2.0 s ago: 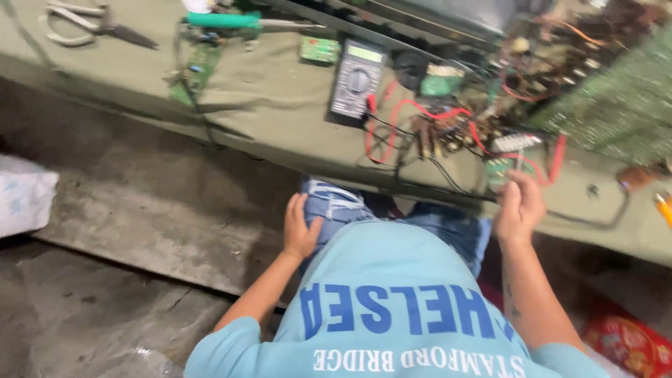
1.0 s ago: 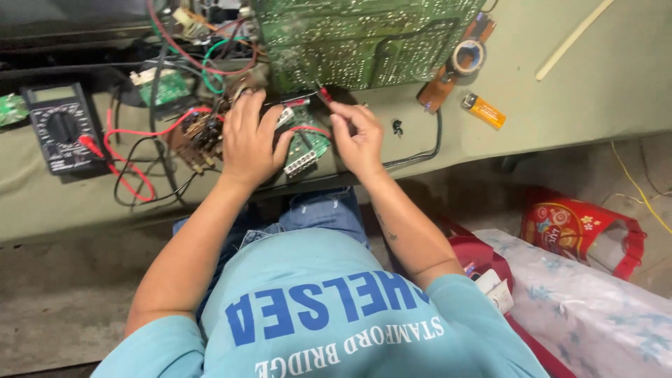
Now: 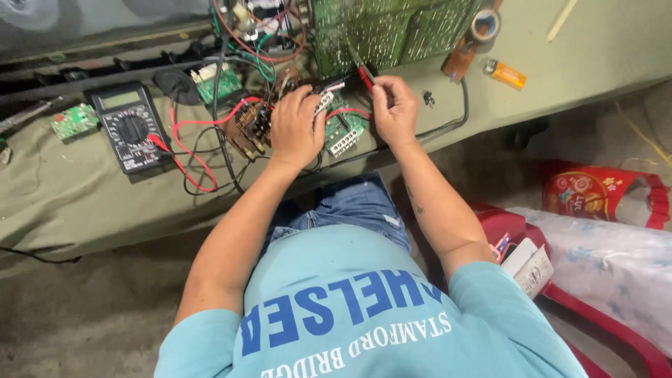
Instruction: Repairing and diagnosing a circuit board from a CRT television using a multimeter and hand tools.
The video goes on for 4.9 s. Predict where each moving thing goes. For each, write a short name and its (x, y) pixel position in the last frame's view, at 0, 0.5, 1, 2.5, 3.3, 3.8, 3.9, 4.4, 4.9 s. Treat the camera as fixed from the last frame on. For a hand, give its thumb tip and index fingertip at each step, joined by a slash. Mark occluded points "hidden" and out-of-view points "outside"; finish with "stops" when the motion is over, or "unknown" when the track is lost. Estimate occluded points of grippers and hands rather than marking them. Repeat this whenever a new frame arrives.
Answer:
thin metal tool with red-banded handle: (363, 69) (361, 72) (362, 73) (365, 75) (368, 69) (360, 41) (358, 48) (354, 44) (354, 54)
left hand: (324, 111)/(320, 100) (325, 113)/(319, 101) (327, 111)/(319, 99) (334, 124)/(333, 100) (341, 128)/(337, 102) (341, 126)/(334, 104) (342, 126)/(335, 105) (340, 125)/(335, 110) (341, 124)/(336, 112)
right hand: (376, 86)/(373, 80) (373, 87)/(366, 81) (371, 88)/(366, 76) (368, 88)/(369, 79) (377, 88)/(375, 70) (370, 63)/(367, 47) (366, 69)/(363, 57) (362, 61)/(355, 45) (360, 68)/(351, 49)

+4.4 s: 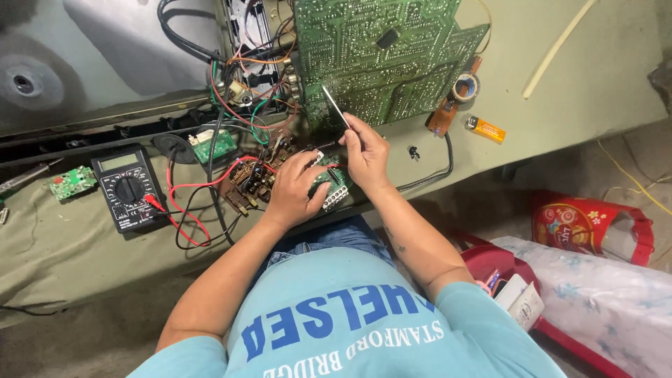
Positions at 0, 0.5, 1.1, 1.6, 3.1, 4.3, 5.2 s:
thin metal tool with red-banded handle: (341, 114) (342, 122) (336, 121) (344, 118) (337, 110) (335, 117) (319, 119)
left hand: (330, 183)/(324, 169) (330, 183)/(325, 170) (330, 183)/(324, 171) (330, 174)/(326, 156) (321, 132)/(304, 108) stops
right hand: (349, 129)/(343, 115) (348, 134)/(339, 117) (341, 136)/(331, 124) (347, 133)/(338, 120) (346, 139)/(339, 119) (346, 143)/(339, 125) (334, 144)/(324, 127)

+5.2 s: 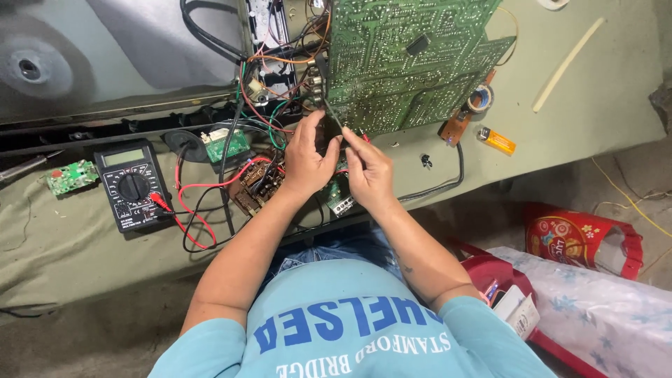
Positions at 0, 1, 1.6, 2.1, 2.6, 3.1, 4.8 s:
thin metal tool with red-banded handle: (339, 123) (357, 92) (361, 86) (360, 90) (357, 98) (363, 97) (382, 123)
left hand: (336, 138)/(322, 111) (339, 137)/(322, 113) (339, 138)/(323, 112) (338, 136)/(324, 110) (338, 138)/(323, 111) (337, 136)/(324, 110) (332, 232)/(331, 185)
right hand: (352, 149)/(344, 131) (362, 125)/(360, 102) (368, 119)/(365, 95) (368, 120)/(364, 95) (365, 127)/(361, 106) (369, 123)/(367, 102) (388, 133)/(378, 135)

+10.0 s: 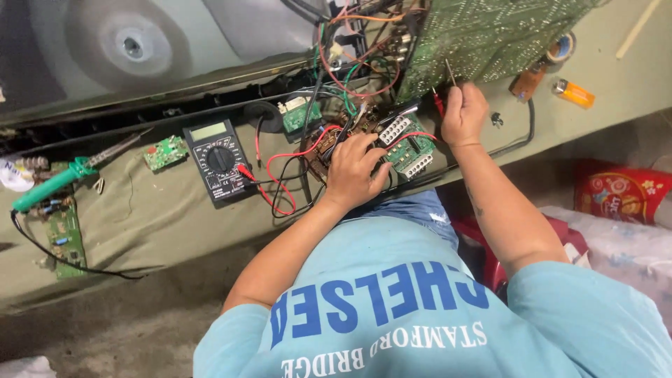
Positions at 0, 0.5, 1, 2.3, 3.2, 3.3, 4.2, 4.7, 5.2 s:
thin metal tool with red-banded handle: (454, 81) (460, 82) (457, 83) (460, 83) (445, 90) (448, 88) (445, 90) (460, 101) (463, 103)
left hand: (390, 163)/(383, 152) (391, 161)/(385, 152) (393, 163)/(386, 157) (393, 163)/(383, 157) (396, 163)/(388, 154) (395, 162)/(388, 154) (399, 161)/(389, 154) (399, 161)/(390, 153) (387, 170)/(382, 167)
right hand: (458, 88)/(457, 103) (464, 92)/(453, 102) (465, 95)/(453, 107) (467, 95)/(454, 97) (454, 99)/(443, 101) (456, 97)/(445, 99) (454, 99)/(445, 96) (466, 104)/(461, 103) (462, 111)/(465, 106)

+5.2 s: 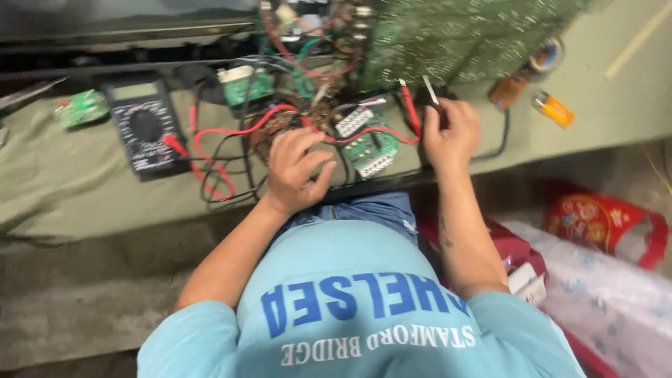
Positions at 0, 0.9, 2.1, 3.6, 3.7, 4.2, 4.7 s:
thin metal tool with red-banded handle: (435, 99) hidden (430, 126) stops
red multimeter probe: (411, 109) (411, 109) (463, 109) (555, 42) (557, 45) (553, 74) (548, 77)
left hand: (331, 162)/(327, 157) (214, 177)/(208, 178) (347, 160)/(339, 151) (349, 104)/(350, 98) (349, 103)/(351, 96) (347, 101)/(351, 93) (340, 113)/(342, 104)
right hand: (431, 107)/(435, 102) (422, 118)/(421, 111) (449, 114)/(464, 101) (554, 22)/(545, 40) (557, 25)/(548, 43) (549, 57)/(554, 50) (538, 61)/(565, 43)

